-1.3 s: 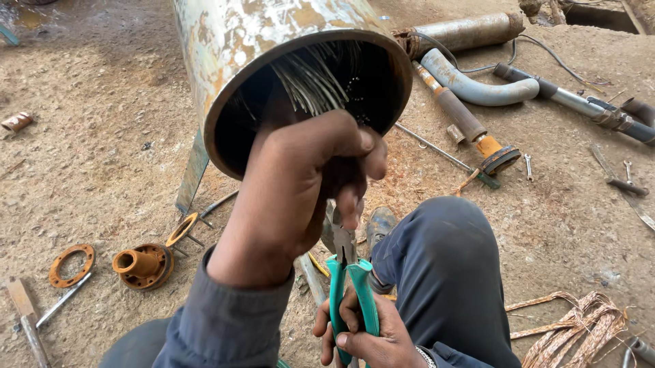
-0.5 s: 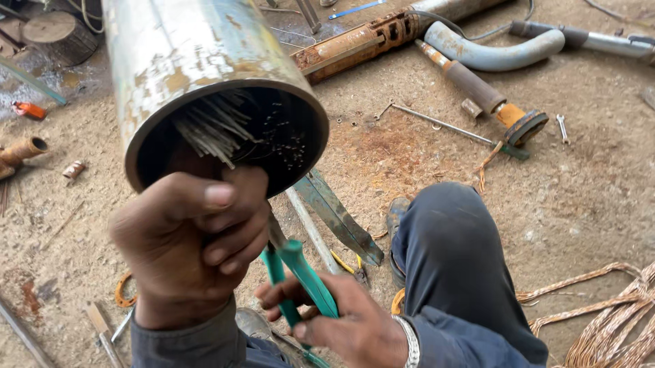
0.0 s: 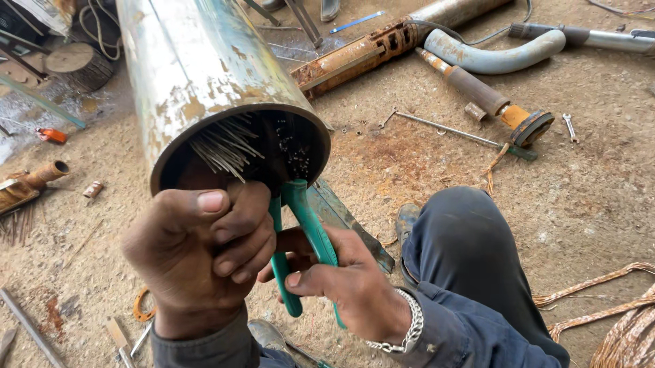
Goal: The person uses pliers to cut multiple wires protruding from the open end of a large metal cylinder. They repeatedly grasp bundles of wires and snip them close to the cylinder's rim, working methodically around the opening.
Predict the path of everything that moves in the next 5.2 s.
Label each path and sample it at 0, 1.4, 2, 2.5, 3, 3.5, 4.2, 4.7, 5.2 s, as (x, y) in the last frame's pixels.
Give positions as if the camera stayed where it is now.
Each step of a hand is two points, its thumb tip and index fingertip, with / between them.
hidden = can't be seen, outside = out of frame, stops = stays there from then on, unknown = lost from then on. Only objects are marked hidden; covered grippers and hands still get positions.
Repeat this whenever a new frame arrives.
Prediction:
green-handled cutting pliers: (292, 210) (350, 287) (350, 293) (353, 287) (350, 295) (351, 305) (327, 338) (288, 250) (279, 241)
left hand: (204, 190)/(217, 218) (287, 191)/(283, 185) (317, 172)/(318, 166) (314, 178)/(299, 149) (338, 188)/(306, 135) (319, 204)/(265, 131) (223, 174)/(258, 109) (208, 159)/(244, 93) (213, 143)/(228, 123)
right hand: (296, 282)/(266, 264) (345, 316)/(348, 316) (348, 331)/(350, 326) (349, 331)/(350, 321) (350, 336)/(349, 326) (345, 341)/(334, 306) outside/(318, 342) (317, 300)/(274, 277) (287, 286)/(266, 235)

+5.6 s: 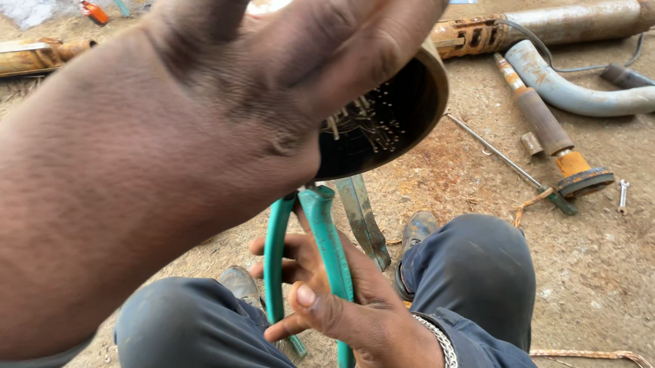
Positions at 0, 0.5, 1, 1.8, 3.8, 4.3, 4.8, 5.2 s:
green-handled cutting pliers: (305, 220) (281, 222) (307, 254) (424, 261) (313, 207) (341, 225) (319, 225) (320, 227)
left hand: (292, 113)/(324, 94) (305, 103)/(368, 62) (285, 83)/(383, 36) (304, 210)/(254, 140) unknown
right hand: (308, 289)/(280, 214) (264, 241)/(232, 255) (282, 279)/(273, 288) (394, 290)/(368, 288) (358, 277)/(268, 229) (366, 294)/(289, 246) (358, 296)/(280, 238) (357, 299)/(279, 232)

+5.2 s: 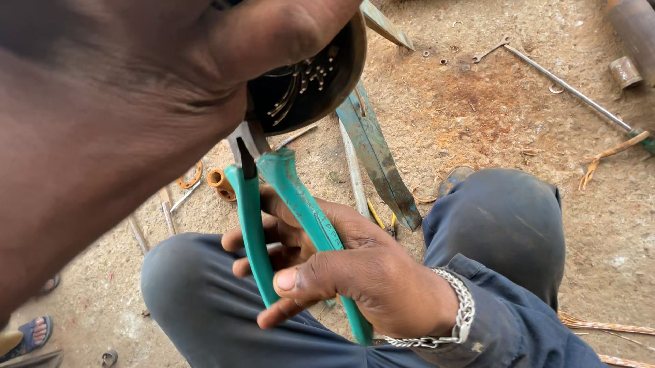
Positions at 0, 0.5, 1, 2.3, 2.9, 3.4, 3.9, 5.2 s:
green-handled cutting pliers: (268, 192) (244, 179) (227, 192) (208, 177) (199, 172) (337, 233) (382, 241) (493, 73)
left hand: (294, 59)/(357, 6) (222, 33)/outside (232, 59)/outside (221, 22)/outside unknown
right hand: (290, 275)/(236, 198) (251, 261)/(211, 178) (199, 242)/(177, 187) (195, 172)/(142, 217) (173, 167)/(162, 216) (312, 254)/(312, 265) (343, 279)/(343, 258) (430, 122)/(444, 68)

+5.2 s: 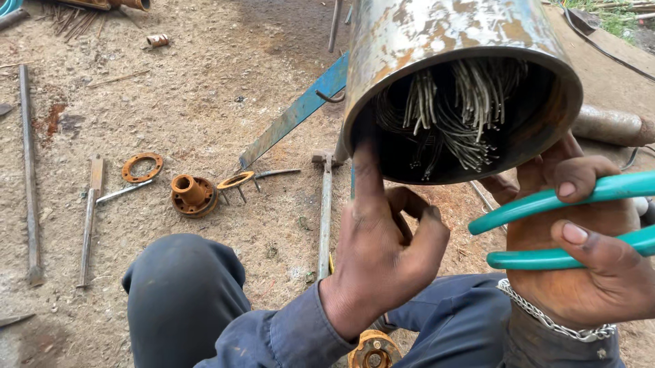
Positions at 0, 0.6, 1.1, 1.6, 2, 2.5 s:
green-handled cutting pliers: (604, 215) (601, 220) (580, 311) (350, 255) (367, 239) (375, 228)
left hand: (432, 220)/(364, 128) (455, 251)/(396, 127) (352, 167)/(409, 88) (411, 114)/(559, 41) (379, 103)/(517, 42) (456, 62)/(561, 40)
right hand: (549, 226)/(562, 198) (544, 234)/(565, 201) (473, 303)/(485, 271) (339, 298)/(306, 258) (372, 299)/(318, 228) (391, 264)/(311, 218)

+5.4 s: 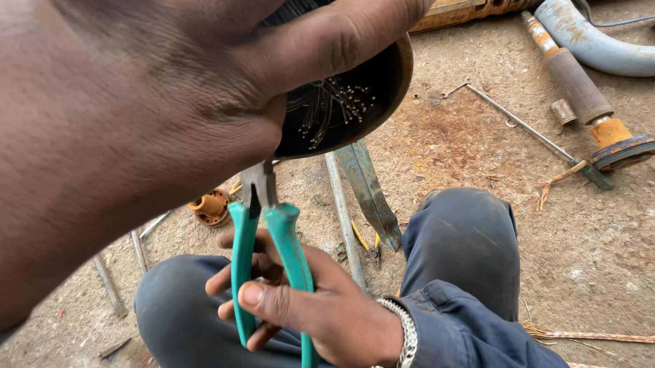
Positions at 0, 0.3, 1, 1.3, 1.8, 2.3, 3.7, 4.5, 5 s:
green-handled cutting pliers: (266, 230) (266, 224) (261, 222) (260, 209) (255, 201) (254, 195) (263, 209) (297, 303) (363, 308)
left hand: (269, 82)/(402, 24) (268, 74)/(418, 16) (261, 58)/outside (295, 63)/(403, 10) (264, 73)/(419, 20) (263, 59)/(397, 5) (276, 79)/outside (314, 76)/outside unknown
right hand: (250, 284)/(228, 244) (248, 285)/(217, 245) (252, 287)/(215, 242) (252, 272)/(217, 236) (240, 224)/(210, 242) (227, 216)/(215, 242) (249, 275)/(217, 237) (276, 329)/(285, 326) (331, 324)/(332, 314)

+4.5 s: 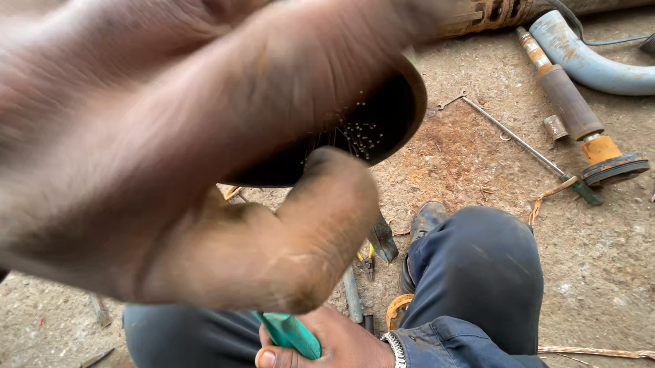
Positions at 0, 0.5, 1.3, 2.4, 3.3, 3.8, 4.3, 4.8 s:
green-handled cutting pliers: (287, 330) (356, 338) (531, 164) (295, 228) (312, 199) (264, 213) (314, 195) (434, 282)
right hand: (264, 361)/(274, 354) (322, 356)/(323, 343) (438, 231)/(449, 183) (309, 349)/(265, 242) (316, 264)/(305, 197) (274, 232)/(239, 226) (283, 222)/(277, 249) (405, 300)/(391, 299)

